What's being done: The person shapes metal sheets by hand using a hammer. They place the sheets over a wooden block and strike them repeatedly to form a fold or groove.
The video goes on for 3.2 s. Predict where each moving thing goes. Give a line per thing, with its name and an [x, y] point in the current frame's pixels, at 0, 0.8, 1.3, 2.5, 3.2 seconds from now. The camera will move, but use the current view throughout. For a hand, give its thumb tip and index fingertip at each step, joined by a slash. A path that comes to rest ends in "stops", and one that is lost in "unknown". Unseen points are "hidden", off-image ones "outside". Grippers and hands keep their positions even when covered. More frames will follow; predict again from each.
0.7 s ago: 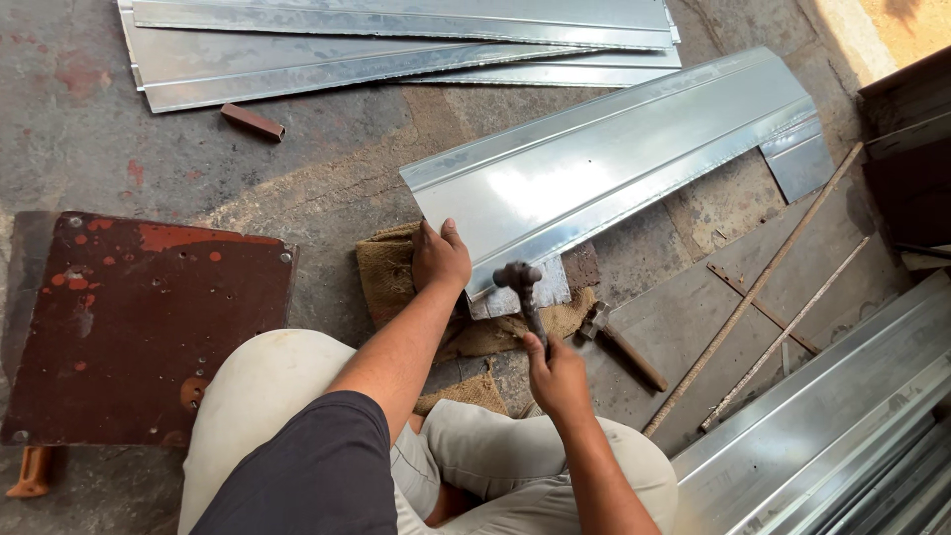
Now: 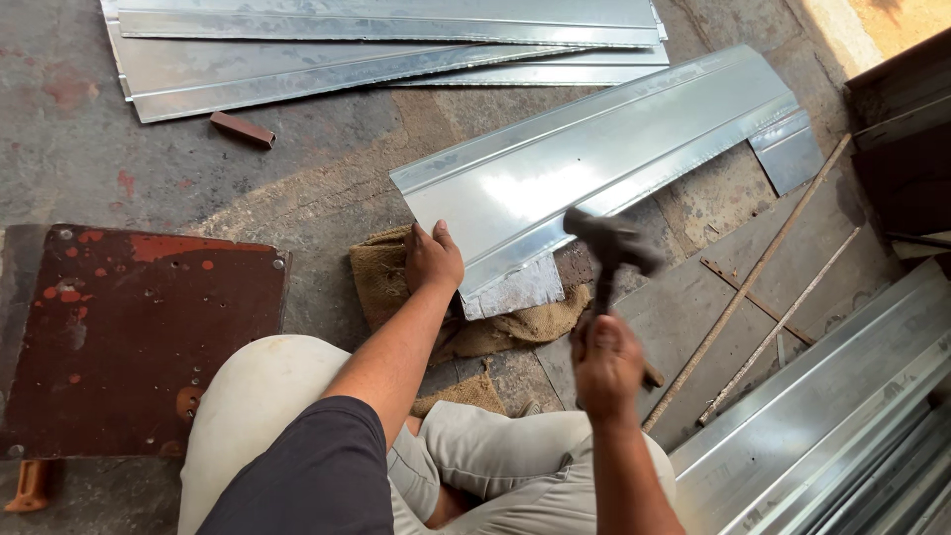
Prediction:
ball-peen hammer with dark handle: [606, 267] [636, 337] [677, 366] [538, 296] [487, 381]
long grooved galvanized metal sheet: [600, 162] [599, 162] [596, 161] [575, 166] [593, 179]
left hand: [442, 224]/[413, 226] [442, 224]/[416, 227] [438, 223]/[412, 226] [440, 223]/[412, 222] [466, 232]/[445, 254]
right hand: [608, 332]/[585, 342] [590, 344]/[586, 344] [609, 351]/[599, 338] [536, 322]/[536, 344] [475, 399]/[474, 404]

